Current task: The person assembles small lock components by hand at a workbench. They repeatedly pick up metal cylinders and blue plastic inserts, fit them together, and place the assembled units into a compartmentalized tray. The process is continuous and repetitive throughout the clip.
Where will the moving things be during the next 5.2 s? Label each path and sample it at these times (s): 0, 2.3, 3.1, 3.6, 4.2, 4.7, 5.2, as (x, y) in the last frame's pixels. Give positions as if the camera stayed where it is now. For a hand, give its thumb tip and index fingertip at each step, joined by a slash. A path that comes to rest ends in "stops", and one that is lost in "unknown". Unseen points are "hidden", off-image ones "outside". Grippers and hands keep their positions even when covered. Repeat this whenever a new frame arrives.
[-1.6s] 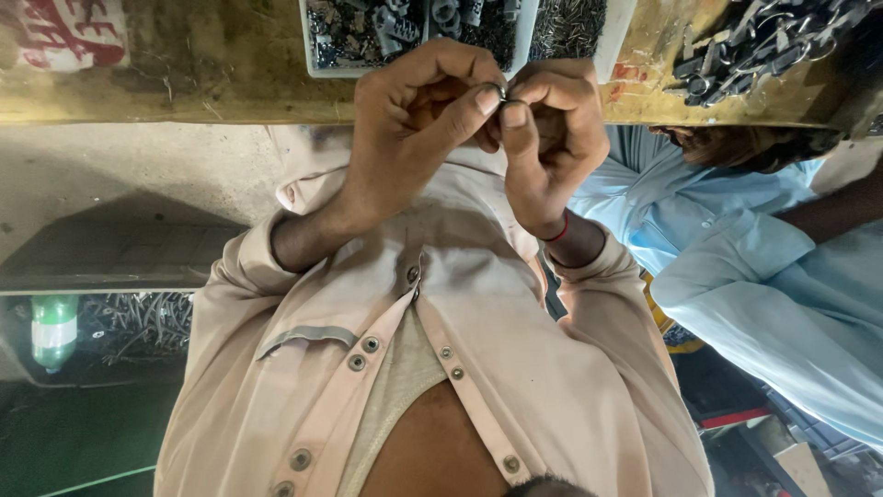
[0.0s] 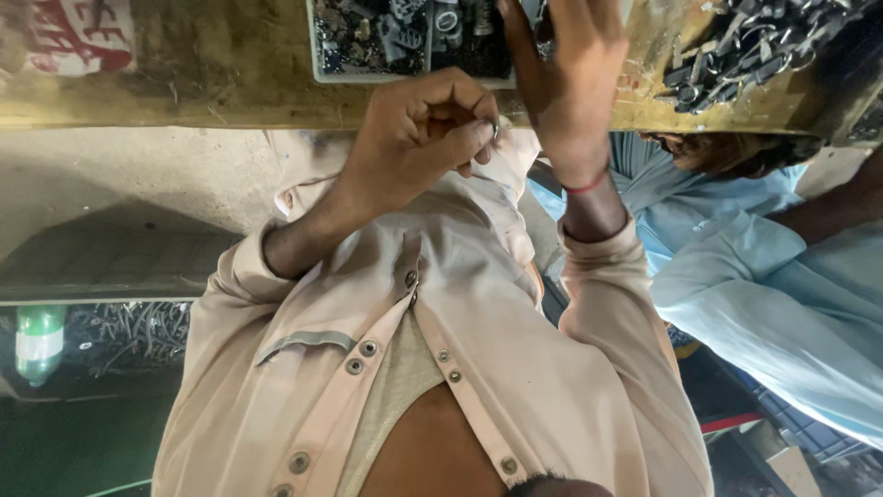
grey lock cylinder: hidden (494, 112) (497, 113) (471, 106) (482, 73) (494, 113) outside
blue plastic cap: hidden hidden (506, 119) (485, 107) (494, 78) (504, 118) (580, 48)
black and metal ring clip: hidden hidden hidden hidden outside (514, 114) (584, 60)
left hand: (478, 125)/(486, 122) (472, 125)/(496, 119) (498, 131)/(514, 93) (481, 108)/(491, 78) (483, 88)/(500, 48) (485, 124)/(504, 76) (311, 33)/(327, 6)
right hand: (513, 2)/outside (600, 25)/outside (506, 114)/(529, 79) unknown

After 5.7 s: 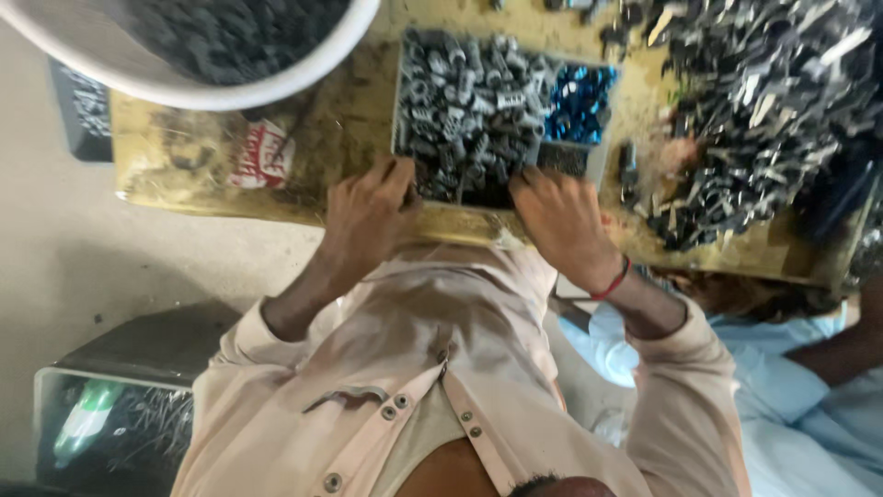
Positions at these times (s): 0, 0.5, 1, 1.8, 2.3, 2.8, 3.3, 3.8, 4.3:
small metal pin piece: hidden hidden (514, 207) (513, 217) (517, 200) (515, 182) (505, 195) (508, 213) (500, 214)
left hand: (417, 199)/(406, 184) (448, 190)/(457, 183) (503, 210)/(510, 199) (504, 219)/(510, 207) (510, 209)/(512, 194) (512, 187)/(508, 179) (500, 201)/(505, 188) (502, 217)/(511, 216) (484, 210)/(488, 201)
right hand: (525, 205)/(517, 180) (517, 190)/(522, 179) (524, 205)/(513, 208) (519, 218)/(515, 218) (526, 201)/(544, 164) (567, 184)/(572, 174) (571, 187)/(570, 175) (510, 225)/(520, 218) (503, 221)/(518, 211)

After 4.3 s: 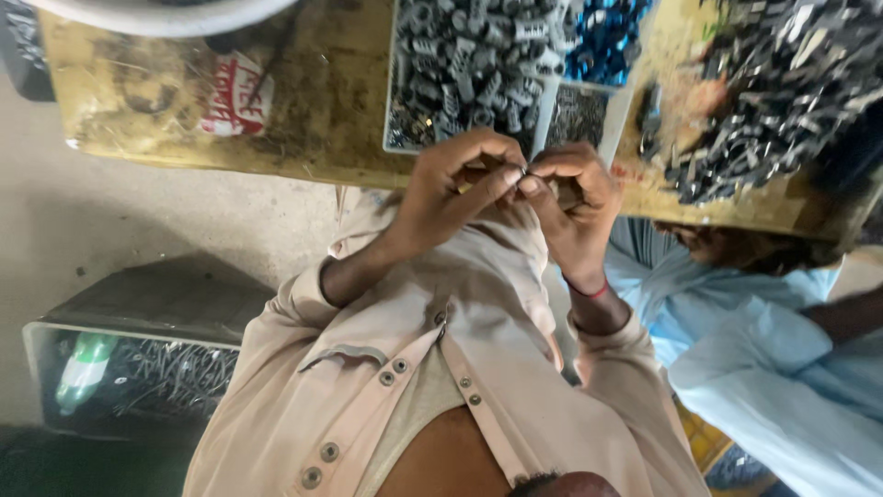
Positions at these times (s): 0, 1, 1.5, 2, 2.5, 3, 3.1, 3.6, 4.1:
grey lock cylinder: hidden hidden (519, 188) (516, 199) (521, 199) (520, 189) (525, 185) (526, 202) (513, 217)
blue plastic cap: hidden hidden hidden hidden hidden hidden (578, 156) (534, 204) (522, 221)
small metal pin piece: (524, 173) (508, 207) (508, 194) hidden hidden hidden hidden hidden hidden
left hand: (509, 168)/(513, 158) (499, 206)/(502, 203) (495, 197)/(496, 198) (501, 201)/(489, 204) (505, 203)/(509, 185) (511, 200)/(521, 195) (509, 200)/(526, 194) (512, 221)/(513, 210) (511, 223)/(528, 199)
right hand: (527, 180)/(544, 170) (520, 125)/(533, 108) (514, 192)/(522, 167) (527, 195)/(518, 183) (520, 196)/(526, 168) (644, 97)/(631, 109) (596, 149)/(586, 134) (541, 208)/(549, 175) (546, 214)/(564, 168)

